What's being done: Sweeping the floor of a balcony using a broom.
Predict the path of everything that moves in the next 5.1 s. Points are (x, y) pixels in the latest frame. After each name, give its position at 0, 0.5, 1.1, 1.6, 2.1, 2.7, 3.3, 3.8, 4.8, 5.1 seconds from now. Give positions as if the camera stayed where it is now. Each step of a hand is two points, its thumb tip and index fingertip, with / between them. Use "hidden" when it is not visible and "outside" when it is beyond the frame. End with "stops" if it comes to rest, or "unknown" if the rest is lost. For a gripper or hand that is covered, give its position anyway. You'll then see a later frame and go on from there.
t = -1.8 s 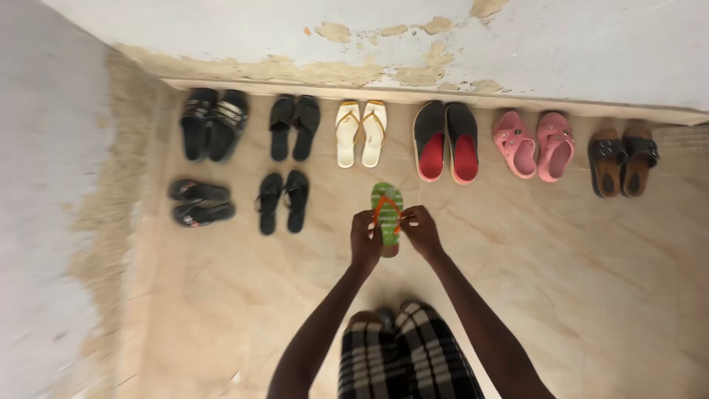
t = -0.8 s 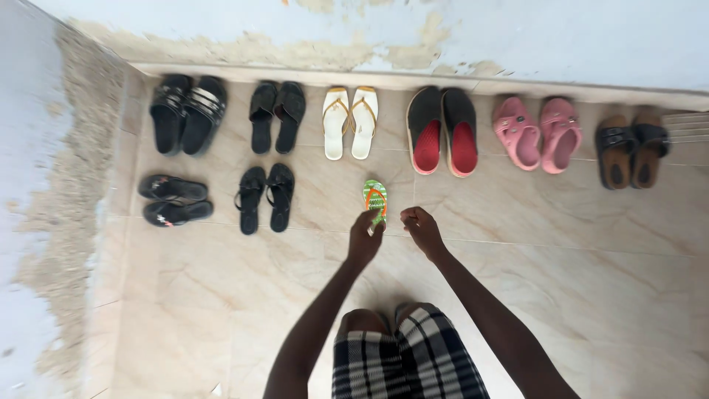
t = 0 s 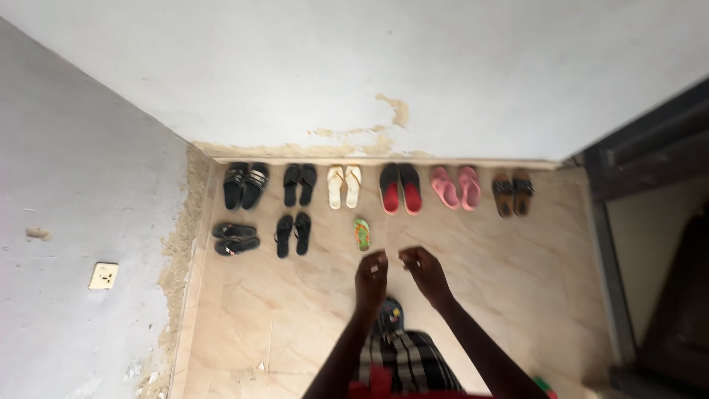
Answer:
left hand: (384, 259)/(383, 253) (426, 343)/(428, 332) outside outside outside outside outside outside outside outside
right hand: (404, 256)/(402, 255) (437, 356)/(433, 347) outside outside outside outside outside outside outside outside

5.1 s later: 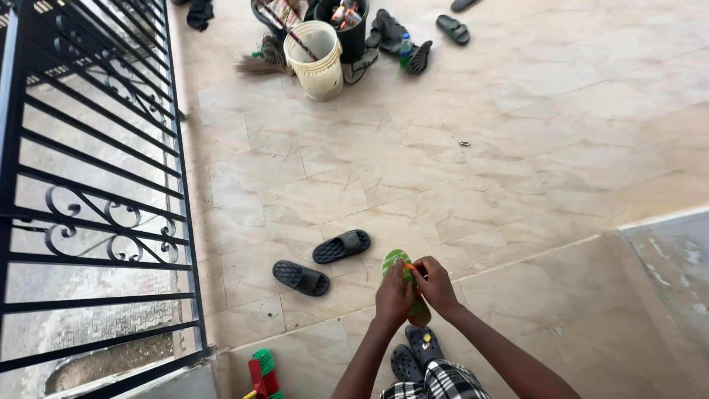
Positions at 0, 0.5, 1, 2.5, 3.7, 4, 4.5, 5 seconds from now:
green flip-flop with orange straps: (408, 286) (400, 280) (404, 293) outside outside outside outside outside
left hand: (411, 280)/(400, 256) (402, 259)/(398, 247) (409, 277)/(408, 265) outside outside outside outside outside
right hand: (412, 270)/(416, 267) (411, 265)/(413, 259) (418, 290)/(422, 278) outside outside outside outside outside

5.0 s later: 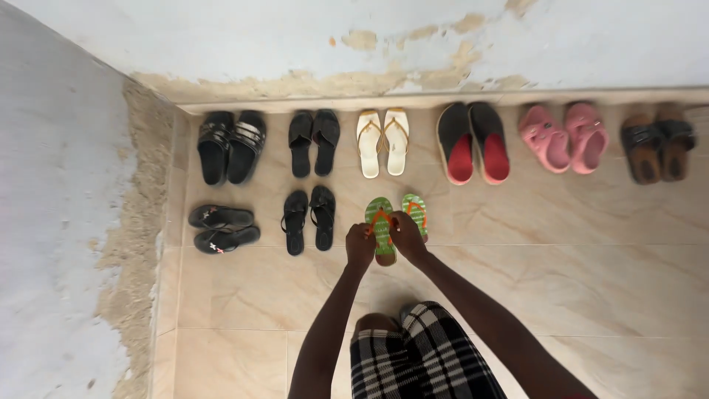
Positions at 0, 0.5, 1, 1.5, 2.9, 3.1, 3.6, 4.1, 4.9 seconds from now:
green flip-flop with orange straps: (381, 231) (388, 221) (393, 240) (393, 240) (393, 240) (393, 240) (393, 240) (393, 240) hidden
left hand: (372, 231)/(371, 227) (368, 225)/(363, 215) (385, 247)/(383, 239) (423, 339)/(419, 325) outside outside outside outside unknown
right hand: (390, 225)/(389, 216) (390, 219)/(389, 208) (395, 246)/(392, 233) (453, 335)/(444, 317) outside outside outside outside unknown

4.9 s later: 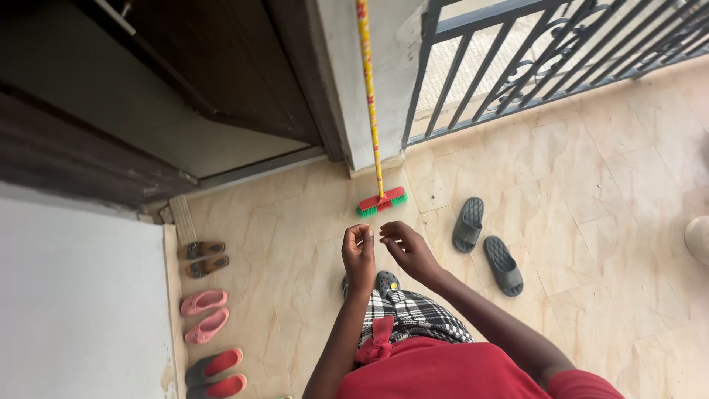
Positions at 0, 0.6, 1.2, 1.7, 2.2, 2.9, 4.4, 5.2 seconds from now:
yellow-handled broom with red and green head: (371, 109) (371, 109) (371, 109) (371, 109) (384, 129) (363, 172) (229, 224) (214, 269)
left hand: (369, 232)/(368, 228) (385, 185)/(385, 183) (383, 143)/(382, 141) (381, 130)/(374, 123) (391, 137)/(383, 127) (371, 158)/(359, 147) (214, 206)/(213, 225) (226, 252)/(226, 256)
right hand: (385, 242)/(383, 231) (398, 194)/(396, 185) (392, 149)/(391, 141) (389, 127)/(391, 114) (378, 126)/(383, 108) (328, 156)/(344, 153) (154, 232)/(167, 207) (84, 287)/(109, 264)

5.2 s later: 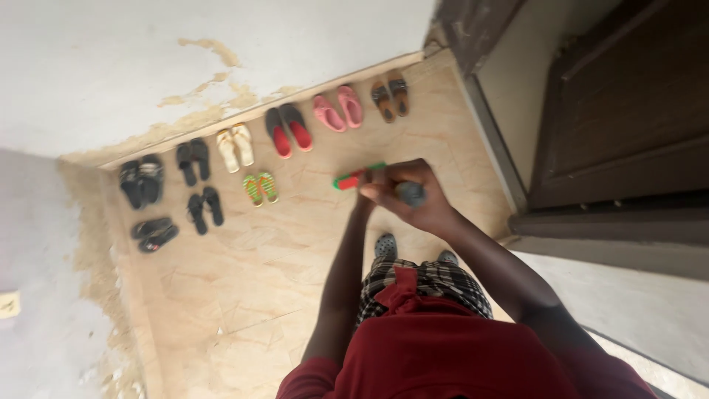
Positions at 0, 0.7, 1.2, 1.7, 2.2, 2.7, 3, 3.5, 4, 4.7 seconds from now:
yellow-handled broom with red and green head: (377, 184) (361, 149) (425, 160) (410, 149) (459, 167) (446, 162) (477, 184) (458, 170) (507, 204) (529, 192)
left hand: (391, 174)/(388, 175) (374, 148)/(361, 152) (421, 180)/(415, 178) (413, 159)/(402, 159) (450, 174)/(427, 185) (440, 167)/(422, 168) (452, 184)/(446, 186) (444, 159)/(433, 160) (461, 192)/(446, 194) (481, 189)/(480, 184)
right hand: (365, 188)/(395, 195) (362, 184)/(386, 183) (460, 129)/(480, 142) (406, 174)/(425, 180) (480, 172)/(515, 192) (435, 185)/(463, 195) (478, 177)/(511, 196) (448, 204)/(455, 208) (501, 204)/(532, 232) (541, 167)/(565, 188)

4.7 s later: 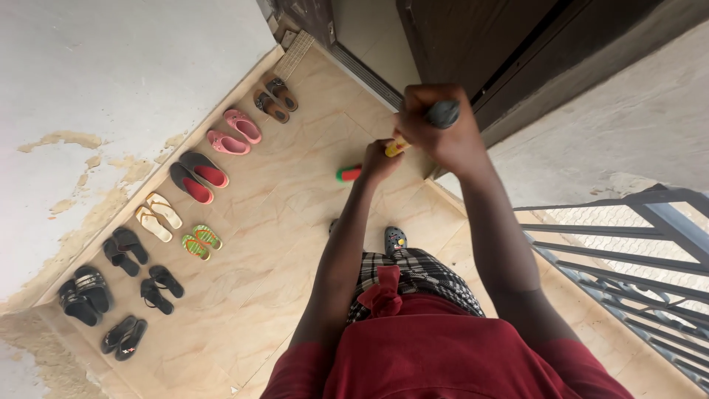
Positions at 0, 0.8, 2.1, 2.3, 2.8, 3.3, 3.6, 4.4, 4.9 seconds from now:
yellow-handled broom with red and green head: (393, 147) (379, 166) (329, 188) (293, 184) (290, 202) (267, 200) (272, 202) (260, 217) (286, 234)
left hand: (402, 152)/(400, 148) (389, 153)/(380, 152) (347, 176)/(341, 182) (305, 166)/(298, 182) (298, 187)/(296, 200) (285, 176)/(280, 193) (293, 181)/(285, 200) (274, 196)/(271, 211) (294, 221)/(290, 222)
right hand: (398, 119)/(426, 128) (383, 182)/(403, 183) (316, 177)/(351, 173) (296, 207)/(315, 203) (270, 214)/(292, 199) (268, 228)/(285, 219) (256, 217)/(274, 208) (257, 261)/(272, 247) (256, 269)/(276, 254)

